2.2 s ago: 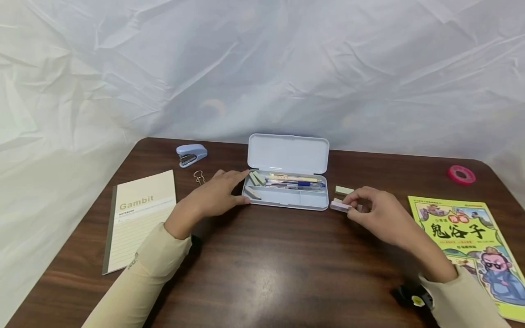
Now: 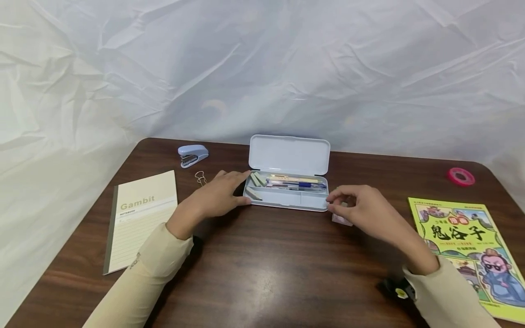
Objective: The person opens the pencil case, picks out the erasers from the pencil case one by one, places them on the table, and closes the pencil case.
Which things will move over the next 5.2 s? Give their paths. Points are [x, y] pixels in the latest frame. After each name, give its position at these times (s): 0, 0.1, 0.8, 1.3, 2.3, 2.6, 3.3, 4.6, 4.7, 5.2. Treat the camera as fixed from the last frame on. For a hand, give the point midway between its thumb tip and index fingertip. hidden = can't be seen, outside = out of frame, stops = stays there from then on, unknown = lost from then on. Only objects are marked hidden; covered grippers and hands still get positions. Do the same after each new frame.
grey-white patterned eraser: [254, 194] [254, 194] [254, 194] [254, 194] [254, 193] [262, 191] [304, 200] [367, 216] [367, 219] [368, 224]
right hand: [330, 207] [321, 202] [277, 194] [260, 194] [257, 195] [266, 193] [310, 201] [378, 222] [379, 223] [377, 231]

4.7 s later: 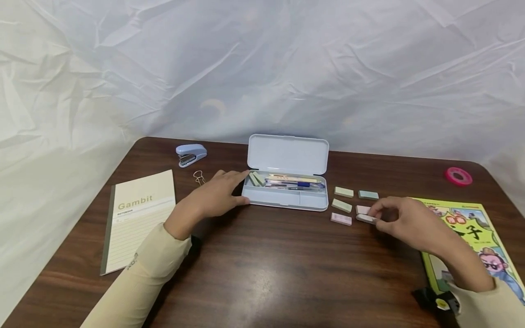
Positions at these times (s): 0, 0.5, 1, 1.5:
right hand: [377, 223] [376, 231] [375, 230] [363, 222]

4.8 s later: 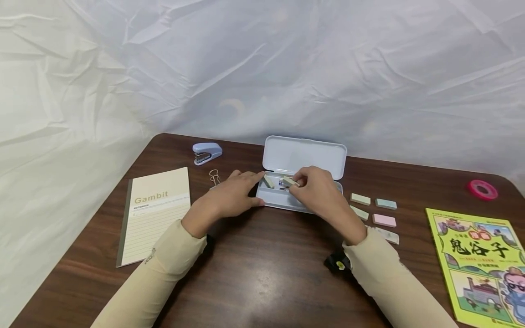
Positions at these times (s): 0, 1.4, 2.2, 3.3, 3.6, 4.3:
pale green eraser: [290, 182] [361, 233] [361, 241] stops
right hand: [296, 187] [366, 240] [364, 248] [336, 220] [317, 203] [275, 183]

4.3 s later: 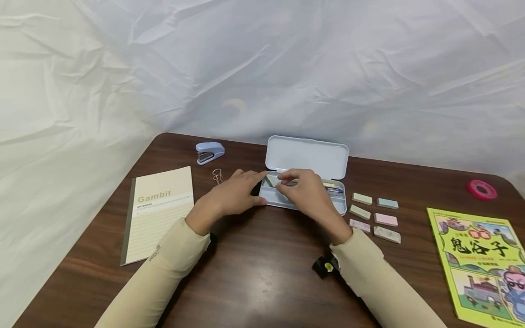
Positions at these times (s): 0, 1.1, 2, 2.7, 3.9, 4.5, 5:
pale green eraser: [271, 180] [272, 180] [305, 195] [360, 225] [384, 250] stops
left hand: [268, 186] [269, 186] [268, 185] [266, 185] [266, 186] [266, 186] [270, 166]
right hand: [278, 183] [276, 183] [313, 199] [371, 231] [394, 254] [392, 250] [361, 171]

